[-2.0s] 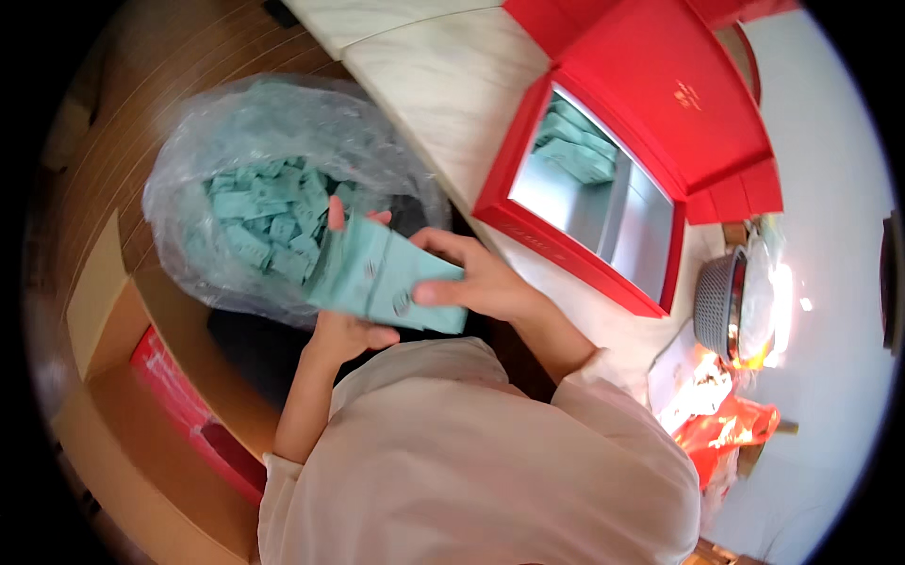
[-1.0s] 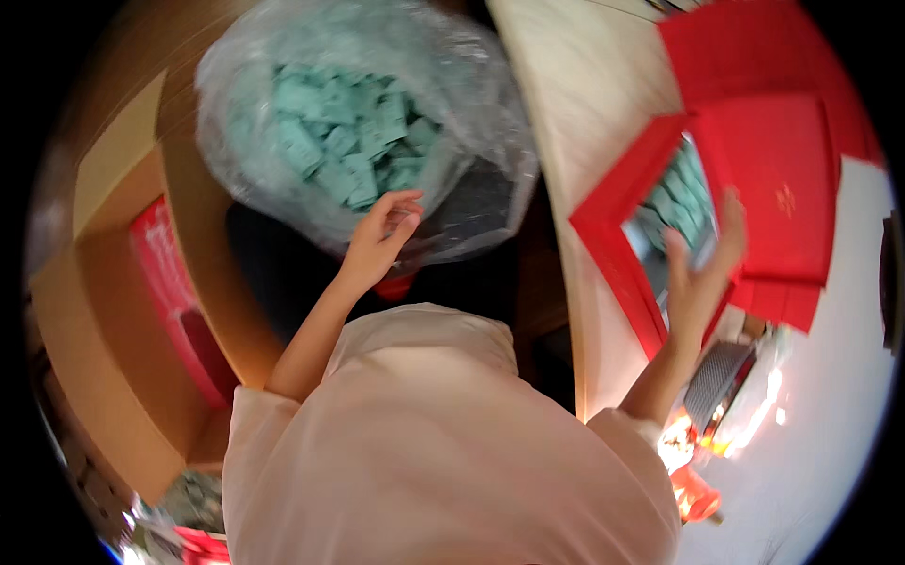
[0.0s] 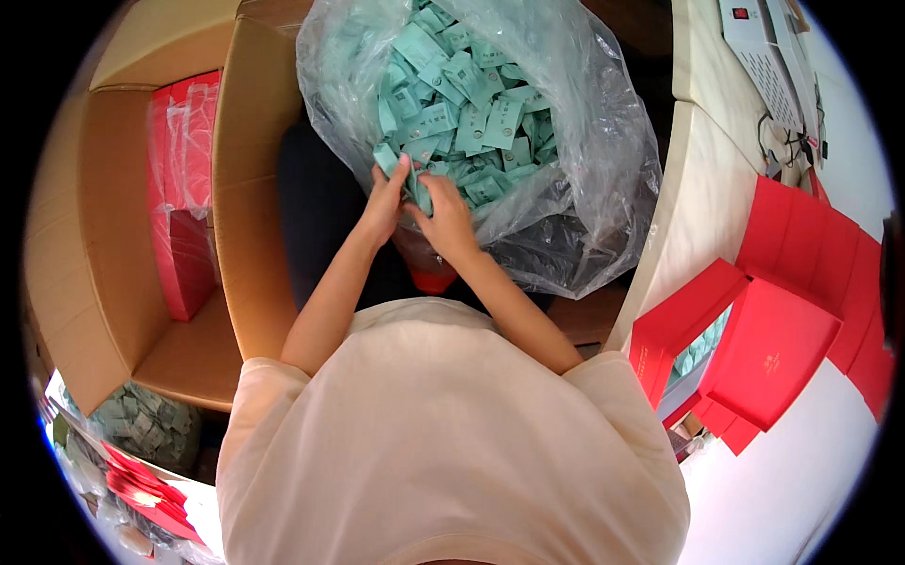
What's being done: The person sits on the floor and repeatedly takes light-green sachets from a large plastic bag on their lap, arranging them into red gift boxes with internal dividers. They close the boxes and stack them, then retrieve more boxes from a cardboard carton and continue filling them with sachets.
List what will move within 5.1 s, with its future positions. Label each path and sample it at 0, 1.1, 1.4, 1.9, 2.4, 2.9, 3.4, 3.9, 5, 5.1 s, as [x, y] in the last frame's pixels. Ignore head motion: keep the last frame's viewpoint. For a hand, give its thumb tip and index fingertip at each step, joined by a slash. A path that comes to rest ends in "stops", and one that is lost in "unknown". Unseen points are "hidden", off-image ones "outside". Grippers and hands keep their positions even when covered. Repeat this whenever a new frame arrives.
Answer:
stack of light-green sachets: [402, 175] [381, 164] [371, 163] [369, 167] [382, 168] [405, 180] [399, 176] [429, 201] [661, 328] [663, 332]
left hand: [405, 158]/[397, 158] [380, 153]/[403, 143] [372, 157]/[398, 144] [390, 164]/[391, 152] [392, 160]/[395, 155] [408, 156]/[401, 153] [414, 156]/[403, 151] [435, 188]/[438, 171] [550, 301]/[564, 278] [545, 296]/[560, 276]
right hand: [416, 202]/[422, 177] [399, 177]/[417, 163] [383, 195]/[395, 175] [402, 160]/[400, 148] [407, 97]/[392, 84] [434, 179]/[435, 172] [518, 152]/[519, 145] [461, 183]/[484, 161] [657, 346]/[698, 347] [660, 355]/[698, 355]

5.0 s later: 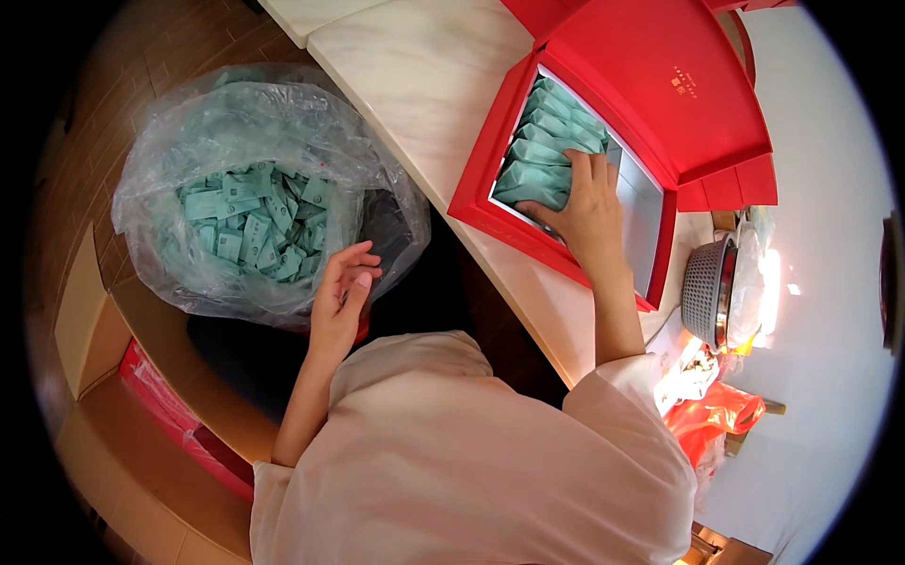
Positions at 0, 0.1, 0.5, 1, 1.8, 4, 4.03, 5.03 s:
stack of light-green sachets: [537, 181] [539, 182] [560, 158] stops
stack of light-green sachets: hidden hidden hidden [290, 201] [242, 293] [558, 206] [557, 203] [551, 207]
left hand: [368, 274]/[369, 246] [366, 274]/[368, 248] [330, 266]/[332, 248] [269, 300]/[276, 289] [240, 285]/[228, 252] [488, 133]/[561, 131] [491, 134]/[561, 131] [562, 220]/[582, 178]
right hand: [531, 201]/[569, 156] [538, 205]/[577, 162] [471, 194]/[480, 195] [294, 213]/[310, 187] [262, 302]/[257, 277] [576, 226]/[579, 201] [573, 223]/[578, 199] [602, 208]/[607, 199]

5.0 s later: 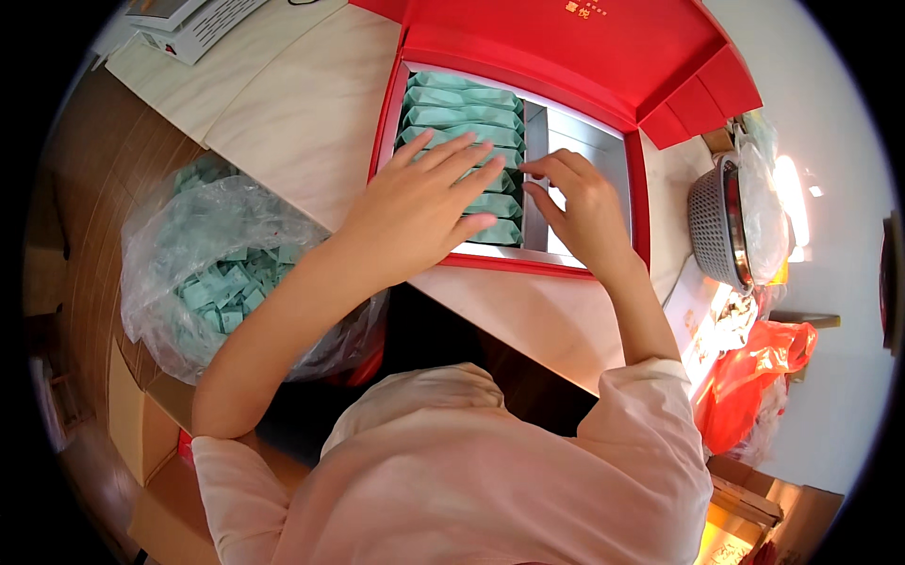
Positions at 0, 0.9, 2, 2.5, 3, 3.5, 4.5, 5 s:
single light-green sachet: hidden hidden hidden hidden [224, 262] [233, 292] [298, 354] [327, 410]
single light-green sachet: hidden hidden hidden hidden hidden hidden [236, 353] [285, 357]
left hand: [477, 225]/[488, 169] [356, 118]/[369, 92] [412, 128]/[415, 118] [253, 329]/[249, 323] [235, 293]/[225, 294] [256, 287]/[243, 286] [268, 372]/[256, 346] [327, 440]/[305, 406]
right hand: [530, 190]/[531, 179] [458, 141]/[461, 83] [474, 146]/[463, 97] [235, 280]/[241, 266] [234, 268]/[227, 244] [244, 280]/[245, 301] [306, 350]/[318, 368] [336, 409]/[355, 423]

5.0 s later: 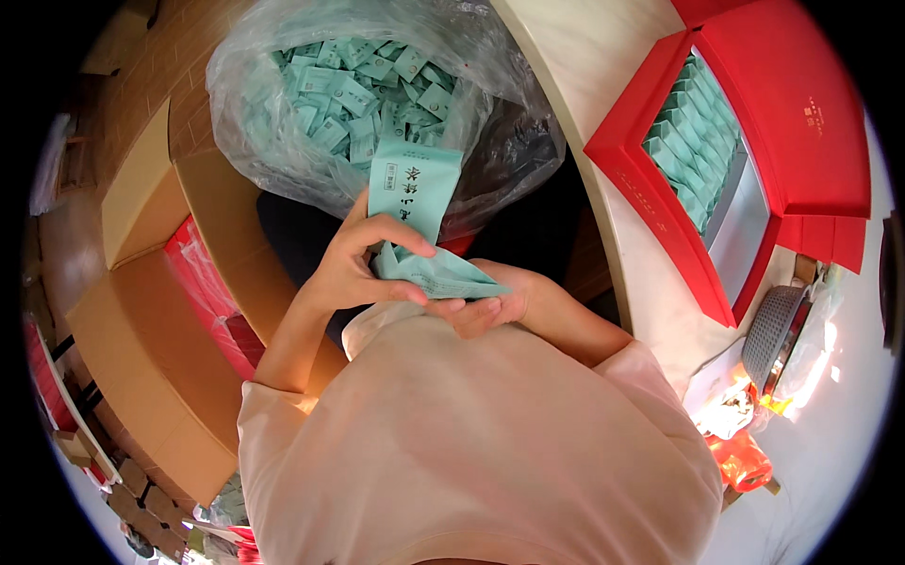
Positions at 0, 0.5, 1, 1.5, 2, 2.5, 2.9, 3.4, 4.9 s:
single light-green sachet: [438, 273] [478, 245] [740, 179] stops
single light-green sachet: [412, 191] [309, 130] [473, 137] [506, 145] [597, 194] [743, 235] [715, 225] stops
left hand: [422, 307]/[422, 255] [330, 179]/[336, 182] [469, 175]/[393, 94] [497, 183]/[479, 117] [523, 190]/[538, 170] [467, 187]/[476, 174] [459, 195]/[468, 184] [452, 200]/[460, 189] [318, 162]/[354, 160]
right hand: [432, 277]/[452, 303] [500, 213]/[486, 252] [750, 187]/[754, 205] [745, 178]/[750, 191] [615, 231]/[645, 150] [749, 247]/[758, 231] [723, 210]/[721, 223] [734, 178]/[738, 189] [343, 178]/[330, 174]

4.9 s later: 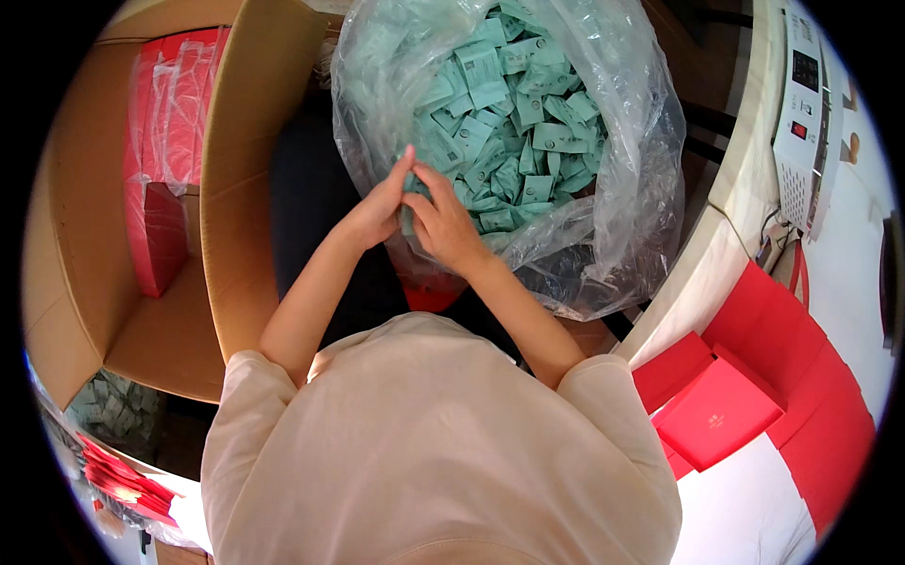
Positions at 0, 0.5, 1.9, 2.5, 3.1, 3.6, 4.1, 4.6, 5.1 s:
stack of light-green sachets: [412, 198] [402, 160] [418, 180] [440, 210] [563, 377] [639, 449] [638, 415] [651, 470] hidden
left hand: [406, 151]/[431, 171] [421, 158]/[398, 147] [434, 166]/[412, 151] [454, 186]/[453, 170] [551, 380]/[583, 309] [571, 445]/[609, 424] [532, 403]/[556, 392] [520, 353]/[537, 333] [416, 229]/[421, 213]
right hand: [421, 204]/[416, 193] [436, 169]/[450, 151] [517, 178]/[531, 158] [549, 189]/[545, 179] [573, 347]/[537, 306] [627, 450]/[642, 453] [623, 417]/[654, 423] [603, 423]/[612, 425] [479, 95]/[507, 79]

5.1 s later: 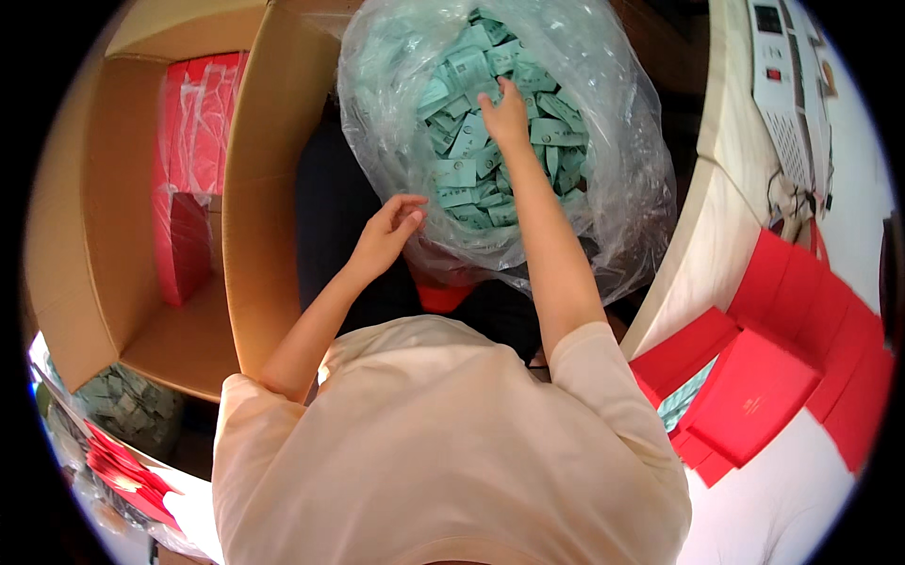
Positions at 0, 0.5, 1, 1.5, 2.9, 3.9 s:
stack of light-green sachets: hidden hidden [478, 129] [390, 177] [405, 183] [383, 187]
left hand: [421, 215]/[426, 203] [421, 174]/[429, 169] [426, 171]/[425, 161] [414, 159]/[395, 151] [420, 155]/[403, 154] [368, 148]/[421, 160]
right hand: [475, 97]/[500, 82] [401, 96]/[440, 79] [462, 153]/[474, 137] [425, 182]/[446, 152] [460, 176]/[467, 174] [423, 159]/[423, 137]

